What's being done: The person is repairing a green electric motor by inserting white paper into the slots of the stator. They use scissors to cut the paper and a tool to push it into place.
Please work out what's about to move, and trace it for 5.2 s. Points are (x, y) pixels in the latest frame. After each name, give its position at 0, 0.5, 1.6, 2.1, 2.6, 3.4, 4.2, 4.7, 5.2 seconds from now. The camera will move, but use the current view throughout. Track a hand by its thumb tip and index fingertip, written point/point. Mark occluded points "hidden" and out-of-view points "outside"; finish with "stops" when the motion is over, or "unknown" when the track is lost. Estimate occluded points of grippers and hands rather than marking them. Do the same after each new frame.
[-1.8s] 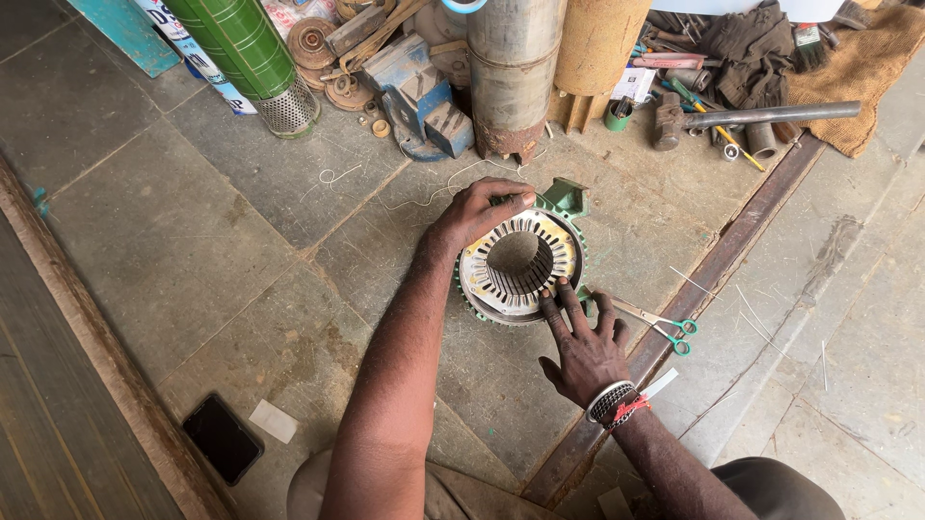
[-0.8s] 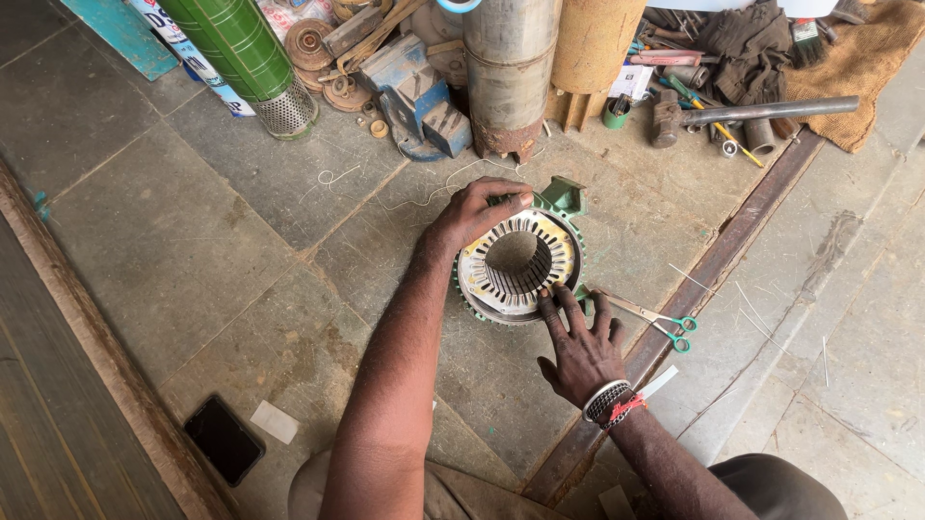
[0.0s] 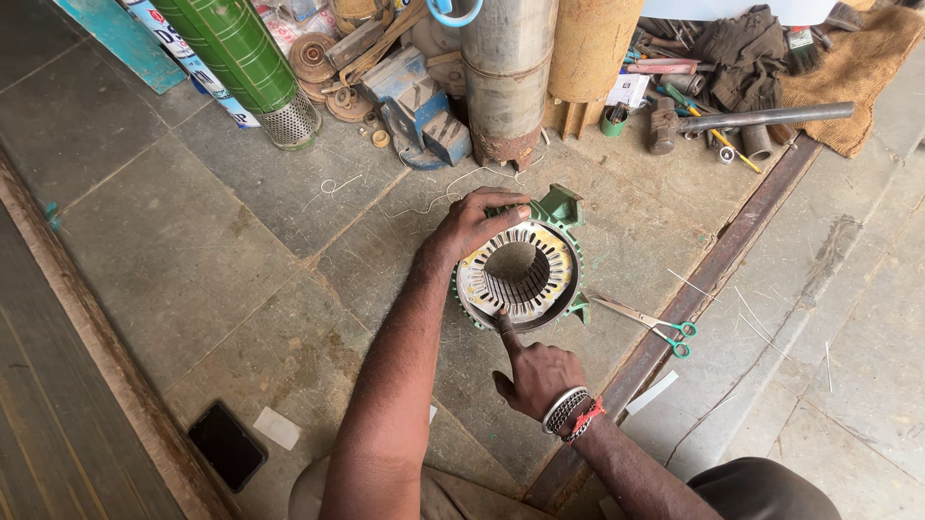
green electric motor stator housing: (517, 267) (519, 269) (519, 268) (519, 269) (519, 271) (519, 273) (521, 271) (531, 283) (531, 268)
left hand: (529, 215)/(525, 200) (529, 216)/(526, 201) (529, 219)/(524, 204) (529, 221)/(524, 204) (528, 226)/(524, 207) (533, 231)/(527, 211) (533, 231)/(525, 210) (542, 304)/(531, 247) (542, 315)/(535, 261)
right hand: (498, 378)/(507, 309) (535, 363)/(549, 300) (537, 321)/(562, 253) (528, 316)/(542, 244) (499, 336)/(497, 275) (563, 327)/(593, 260) (546, 342)/(593, 257) (546, 361)/(598, 286) (546, 337)/(574, 283)

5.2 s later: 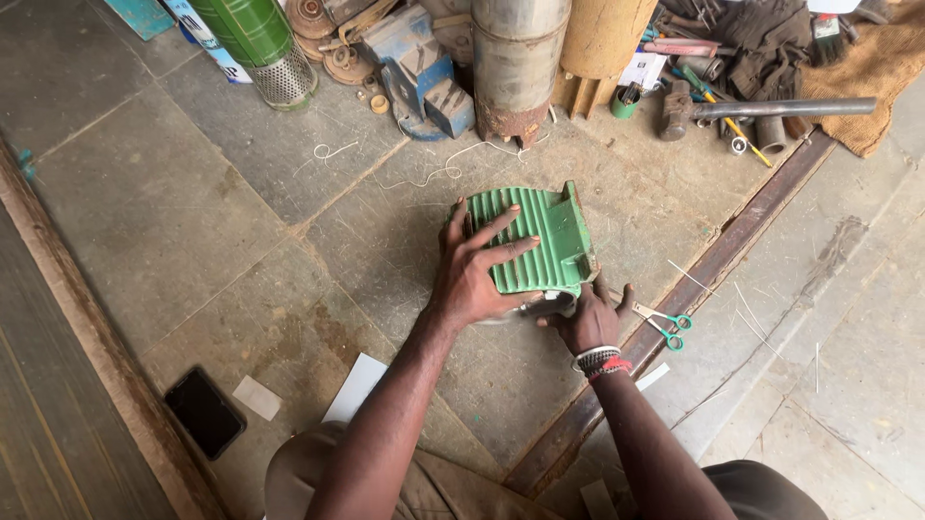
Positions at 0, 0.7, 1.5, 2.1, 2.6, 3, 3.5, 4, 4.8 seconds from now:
white rectangular insulation paper strip: (597, 500) (597, 500) (579, 448) (560, 447) (546, 439) (540, 377) (496, 329) (497, 317) (501, 314)
left hand: (535, 297)/(532, 240) (529, 326)/(531, 265) (522, 448)/(540, 413) (522, 446)/(532, 440) (511, 445)/(517, 437) (492, 387)/(489, 354) (483, 341)/(490, 328) (492, 340)/(498, 325) (493, 337)/(495, 318)
right hand: (537, 320)/(570, 267) (585, 493)/(602, 455) (586, 447)/(582, 448) (543, 468)/(541, 428) (523, 468)/(527, 433) (534, 392)/(540, 381) (499, 311)/(508, 315) stops

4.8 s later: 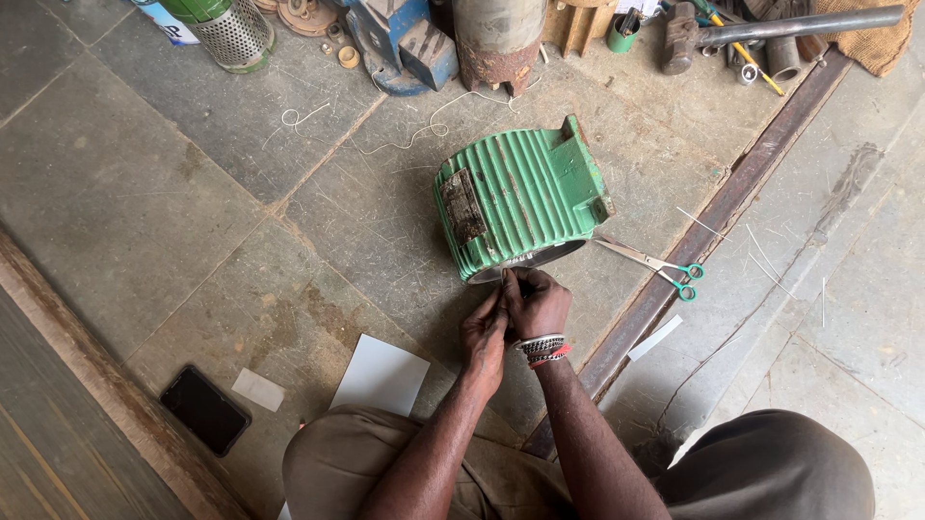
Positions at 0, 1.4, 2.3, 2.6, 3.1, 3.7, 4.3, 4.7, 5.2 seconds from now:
green electric motor stator housing: (517, 202) (517, 202) (517, 169) (515, 168) stops
white rectangular insulation paper strip: (507, 277) hidden hidden hidden hidden (508, 229) (508, 221) stops
left hand: (504, 304)/(504, 284) (569, 268)/(572, 173) (532, 171)/(552, 71) (535, 174)/(551, 71) (533, 171)/(544, 70) (534, 171)/(546, 67) (528, 166)/(539, 70) stops
right hand: (507, 273)/(514, 274) (522, 280)/(528, 278) (512, 234)/(518, 241) (505, 232)/(510, 232) (506, 236)/(513, 236) (509, 237)/(513, 240) (504, 257)/(512, 229) (500, 265)/(510, 227) (519, 259)/(534, 222)

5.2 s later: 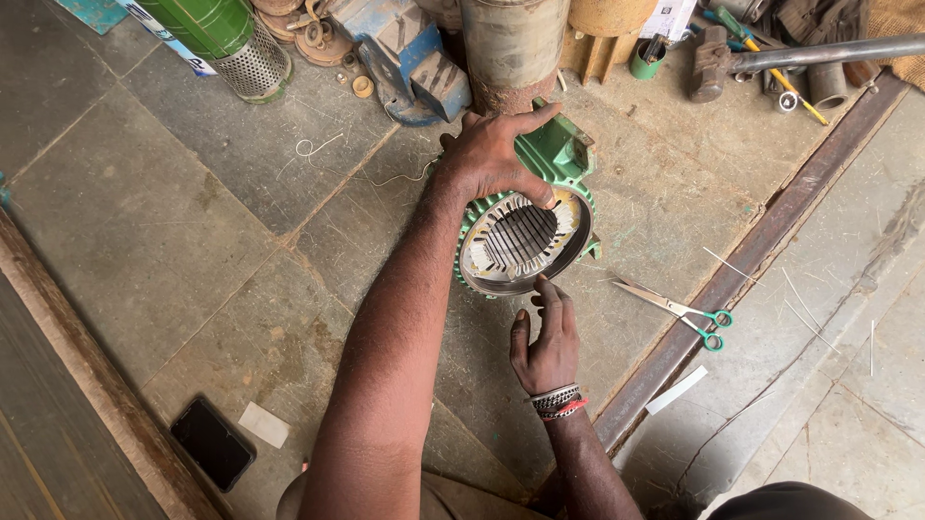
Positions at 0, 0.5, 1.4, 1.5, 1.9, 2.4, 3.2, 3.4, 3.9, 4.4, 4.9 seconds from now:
green electric motor stator housing: (520, 207) (522, 205) (522, 205) (522, 205) (521, 205) (520, 204) (521, 208) (520, 207) (521, 203) (518, 208) (526, 234)
white rectangular insulation paper strip: (513, 270) hidden hidden hidden (511, 275) (511, 274) hidden hidden hidden (504, 278) (548, 343)
left hand: (535, 217)/(552, 110) (535, 219)/(552, 110) (539, 218)/(557, 107) (537, 216)/(553, 111) (536, 218)/(551, 112) (539, 220)/(552, 112) (540, 222)/(554, 113) (544, 222)/(558, 107) (537, 207)/(550, 109) (545, 231)/(552, 117) (571, 291)/(587, 169)
right hand: (525, 314)/(542, 275) (518, 246)/(518, 254) (521, 251)/(507, 232) (539, 270)/(535, 259) (512, 289)/(515, 280) (509, 290)/(509, 280) (550, 299)/(524, 256) (535, 288)/(496, 249) (549, 297)/(545, 271) (514, 282)/(523, 276) (573, 371)/(572, 375)

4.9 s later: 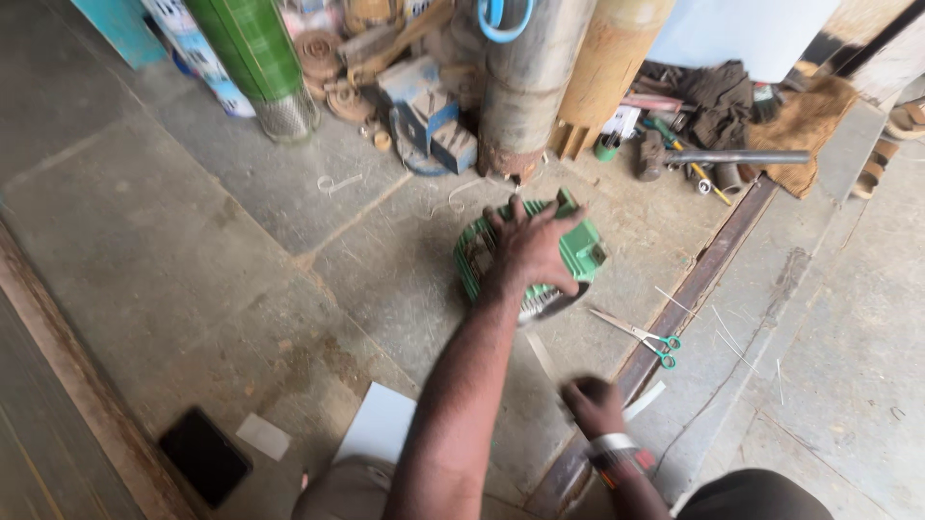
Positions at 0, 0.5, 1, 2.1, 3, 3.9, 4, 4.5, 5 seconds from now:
green-handled scissors: (639, 335) (639, 335) (637, 333) (653, 348) (605, 438) (582, 472) stops
white rectangular insulation paper strip: (542, 355) (629, 375) (534, 314) (543, 356) (537, 349) (563, 356) stops
left hand: (571, 299)/(583, 208) (629, 311)/(586, 206) (554, 336)/(544, 295) (528, 377)/(553, 357) (550, 379)/(536, 316) (575, 396)/(564, 324) stops
right hand: (564, 379)/(561, 384) (649, 425)/(648, 424) (650, 335)/(659, 326) (652, 375)/(664, 376) (604, 510)/(603, 480) outside outside stops

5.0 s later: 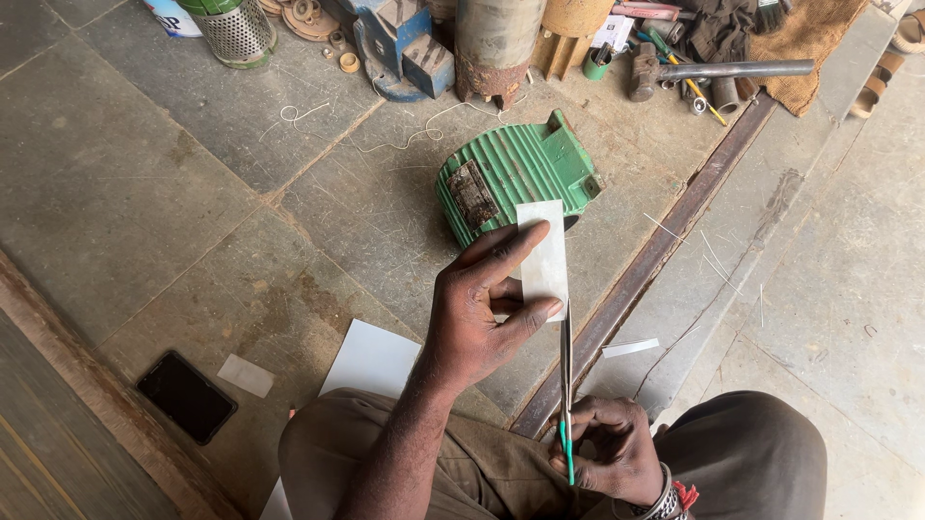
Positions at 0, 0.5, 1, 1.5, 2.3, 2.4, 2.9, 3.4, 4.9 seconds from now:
green-handled scissors: (565, 384) (564, 380) (571, 378) (585, 378) (598, 370) (598, 369) (624, 355) (625, 355) (587, 384)
white rectangular insulation paper strip: (543, 260) (544, 259) (555, 268) (578, 283) (594, 294) (594, 295) (618, 310) (622, 315) (570, 272)
left hand: (555, 305)/(541, 227) (557, 305)/(543, 226) (572, 315)/(561, 234) (590, 332)/(585, 248) (606, 343)/(603, 259) (607, 343)/(605, 259) (623, 360)/(630, 277) (627, 362)/(634, 279) (583, 320)/(576, 239)
right hand: (555, 463)/(557, 429) (552, 461)/(555, 427) (553, 451)/(560, 424) (563, 452)/(573, 428) (573, 439)/(588, 420) (574, 438)/(586, 416) (592, 425)/(606, 392) (598, 418)/(609, 396) (568, 459)/(577, 431)

